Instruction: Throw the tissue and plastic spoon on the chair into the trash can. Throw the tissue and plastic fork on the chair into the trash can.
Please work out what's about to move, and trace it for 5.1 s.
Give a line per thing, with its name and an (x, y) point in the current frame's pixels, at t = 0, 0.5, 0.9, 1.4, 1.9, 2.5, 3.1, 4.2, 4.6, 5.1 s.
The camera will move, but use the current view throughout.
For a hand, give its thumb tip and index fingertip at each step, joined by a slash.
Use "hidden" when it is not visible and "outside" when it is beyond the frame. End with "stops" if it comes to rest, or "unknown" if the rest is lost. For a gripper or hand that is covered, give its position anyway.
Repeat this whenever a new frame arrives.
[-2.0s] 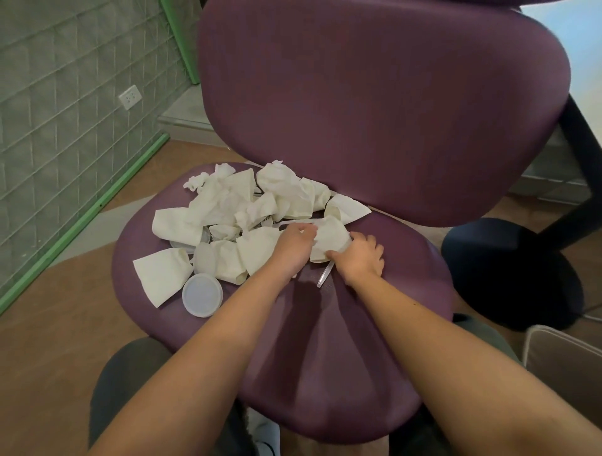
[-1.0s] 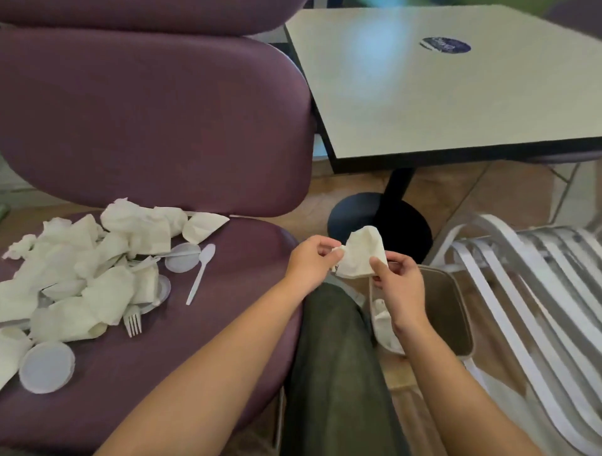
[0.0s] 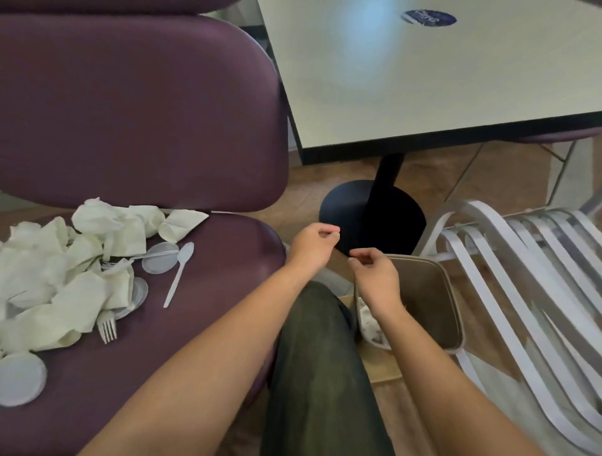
white plastic spoon: (179, 273) (179, 273) (179, 273) (184, 267) (195, 268) (253, 228) (401, 267) hidden hidden hidden
flattened white paper cup: (80, 301) (80, 301) (72, 297) (61, 291) (49, 284) (194, 258) (378, 279) (357, 317) hidden hidden
left hand: (336, 231)/(341, 229) (192, 255)/(198, 251) (117, 288)/(113, 265) (94, 303)/(82, 273) (57, 297)/(38, 280) (193, 246)/(180, 239) (385, 277)/(368, 254) (216, 255)/(219, 256) (112, 292)/(114, 288) (100, 283)/(85, 280)
right hand: (353, 257)/(351, 251) (227, 265)/(221, 259) (175, 285)/(168, 273) (180, 287)/(188, 282) (199, 286)/(194, 284) (248, 249)/(249, 244) (396, 292)/(400, 284) (246, 267)/(241, 256) (163, 296)/(159, 292) (117, 303)/(111, 282)

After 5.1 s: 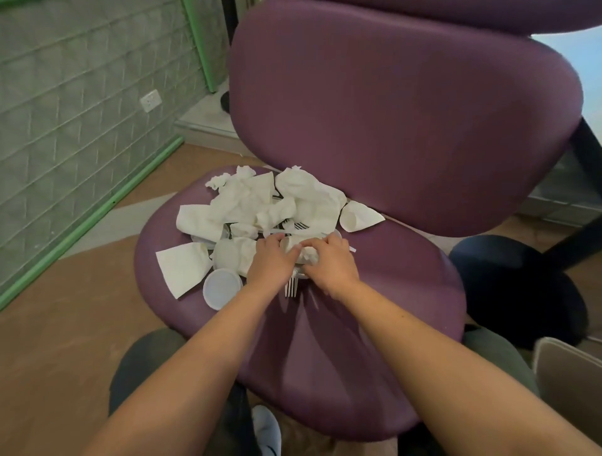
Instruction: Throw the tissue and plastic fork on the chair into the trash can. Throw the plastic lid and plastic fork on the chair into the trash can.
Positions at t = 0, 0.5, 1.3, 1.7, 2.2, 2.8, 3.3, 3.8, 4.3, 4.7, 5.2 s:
flattened white paper cup: (304, 249) (309, 247) (434, 270) (592, 343) outside (584, 429) stops
white plastic fork: hidden hidden (437, 247) (598, 332) outside hidden hidden hidden hidden hidden hidden
white plastic fork: (292, 284) (292, 284) (292, 284) (292, 284) (292, 284) (292, 284) (292, 284) (296, 264) (287, 257) (310, 255) (429, 249)
white plastic fork: hidden hidden (298, 245) (298, 245) (298, 245) (298, 245) (298, 245) (304, 249) (311, 249) (332, 256) (456, 270)
left hand: (299, 243)/(282, 234) (305, 247)/(287, 237) (421, 269)/(414, 237) (580, 340)/(555, 295) outside/(581, 361) (524, 285)/(525, 283) (349, 267)/(350, 261) (304, 280)/(285, 262) (283, 267)/(281, 261) (301, 256)/(299, 260) (416, 268)/(427, 269)
right hand: (304, 265)/(302, 245) (328, 258)/(320, 242) (453, 292)/(452, 292) (579, 374)/(595, 366) outside (534, 323)/(528, 313) (397, 278)/(389, 270) (322, 264)/(319, 261) (330, 269)/(320, 273) (358, 274)/(356, 279) (479, 291)/(480, 299)

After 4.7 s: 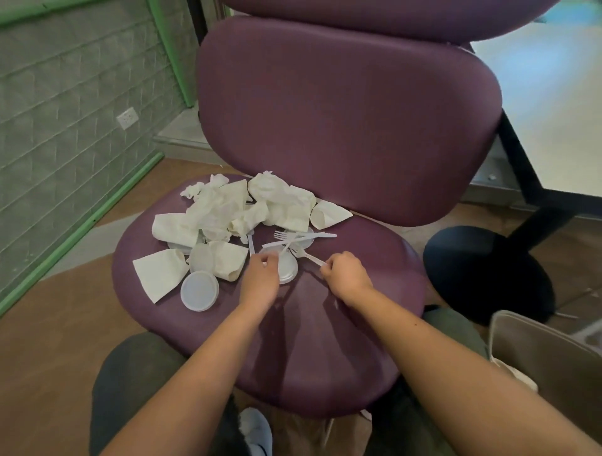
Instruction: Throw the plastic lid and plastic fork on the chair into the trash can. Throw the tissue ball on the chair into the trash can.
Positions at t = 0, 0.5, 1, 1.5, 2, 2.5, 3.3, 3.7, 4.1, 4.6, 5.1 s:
white plastic fork: (280, 251) (382, 235) (519, 310) (528, 344) hidden hidden hidden hidden hidden hidden hidden
white plastic fork: (306, 253) (415, 255) (535, 304) (530, 374) hidden hidden hidden hidden hidden hidden hidden
white plastic fork: (303, 236) (303, 236) (303, 236) (303, 236) (303, 236) (303, 236) (303, 236) (299, 252) (341, 239) (470, 265) (567, 355)
round translucent plastic lid: (285, 266) (285, 266) (285, 266) (285, 266) (285, 266) (285, 266) (287, 262) (284, 263) (308, 267) (446, 278) (539, 356)
left hand: (272, 253)/(272, 258) (377, 255)/(388, 256) (532, 316)/(524, 305) (555, 366)/(526, 352) (512, 290)/(508, 289) (357, 260)/(359, 260) (299, 276)/(278, 241) (295, 272)/(279, 249) (303, 263)/(301, 245) (438, 280)/(441, 256) (532, 354)/(537, 329)
right hand: (328, 267)/(327, 272) (432, 271)/(435, 278) (559, 334)/(539, 334) (554, 379)/(549, 375) (510, 316)/(504, 308) (384, 272)/(379, 270) (320, 242)/(312, 228) (312, 247)/(312, 244) (347, 252)/(343, 242) (468, 284)/(473, 279) (548, 371)/(555, 368)

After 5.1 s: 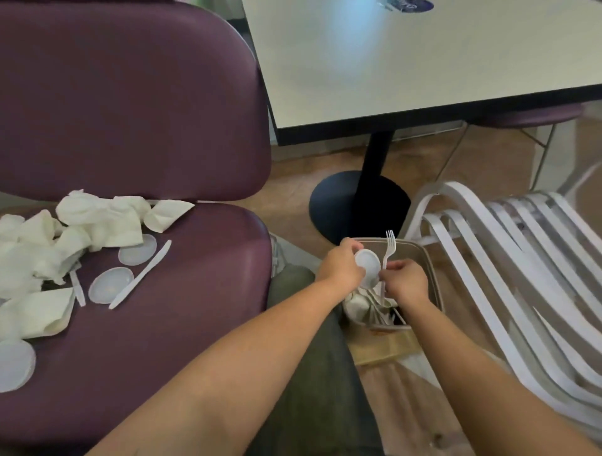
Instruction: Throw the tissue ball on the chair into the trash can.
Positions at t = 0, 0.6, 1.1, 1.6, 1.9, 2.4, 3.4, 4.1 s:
crumpled white tissue wad: (19, 265) (19, 265) (19, 265) (19, 265) (19, 265) (35, 264) (16, 278) outside
left hand: (362, 267)/(361, 246) (333, 230)/(333, 221) (173, 229)/(177, 224) (30, 265)/(35, 256) outside/(3, 268) (19, 278)/outside outside outside
right hand: (378, 275)/(382, 270) (341, 247)/(339, 242) (202, 234)/(197, 232) (76, 257)/(74, 249) (32, 273)/(44, 241) (14, 259)/(7, 257) (1, 266)/(0, 259) outside

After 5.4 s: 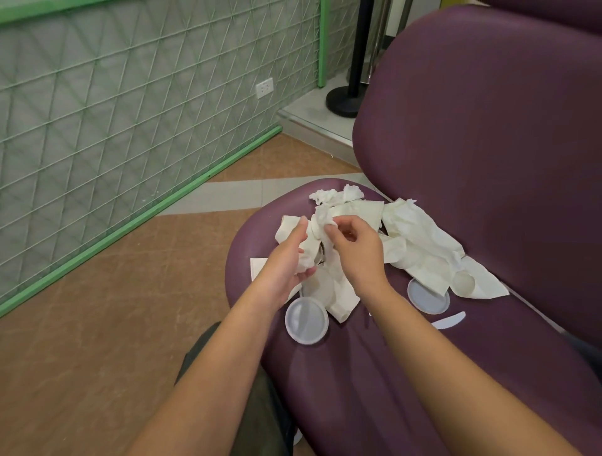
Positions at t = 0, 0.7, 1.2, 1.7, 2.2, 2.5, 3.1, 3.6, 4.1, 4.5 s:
crumpled white tissue wad: (316, 237) (327, 255) (308, 256) (323, 244) (364, 256) (396, 266) (402, 264) (425, 264) (415, 245) (395, 235)
left hand: (307, 219)/(316, 234) (333, 235)/(335, 239) (305, 247)/(316, 235) (315, 226)/(321, 237) (360, 239)/(372, 245) (399, 242)/(408, 258) (411, 245)/(412, 254) (412, 240)/(434, 259) (405, 228)/(407, 233) (378, 211)/(398, 224)
right hand: (330, 224)/(330, 222) (310, 265)/(317, 248) (343, 254)/(342, 240) (350, 236)/(347, 238) (362, 262)/(368, 264) (400, 259)/(401, 260) (450, 247)/(445, 245) (410, 276)/(414, 268) (428, 247)/(432, 239) (412, 241)/(406, 231)

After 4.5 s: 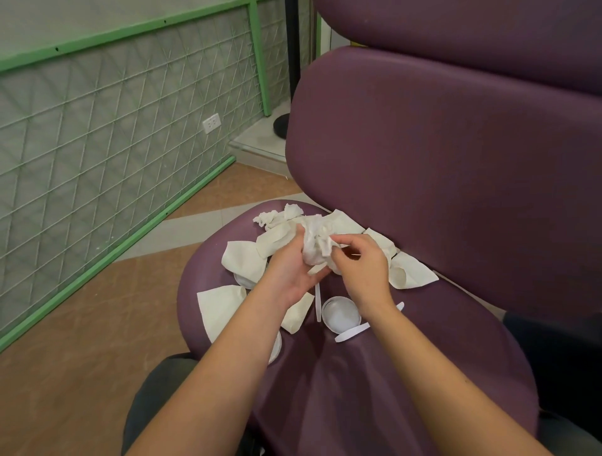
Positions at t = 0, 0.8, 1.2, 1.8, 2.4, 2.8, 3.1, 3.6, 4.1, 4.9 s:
crumpled white tissue wad: (318, 244) (245, 229) (241, 220) (258, 216) (282, 224) (269, 213) (260, 211) (261, 214) (297, 212) (448, 290)
left hand: (303, 224)/(325, 233) (243, 230)/(250, 210) (234, 197)/(244, 214) (262, 192)/(267, 207) (284, 212)/(293, 210) (270, 203)/(270, 205) (251, 184)/(259, 201) (254, 189)/(262, 203) (297, 201)/(312, 197) (454, 266)/(462, 283)
right hand: (334, 246)/(327, 238) (283, 211)/(274, 206) (265, 214)/(268, 211) (259, 216)/(256, 213) (287, 224)/(291, 218) (298, 212)/(291, 207) (287, 204)/(300, 205) (290, 185)/(295, 185) (302, 204)/(299, 197) (464, 291)/(457, 259)

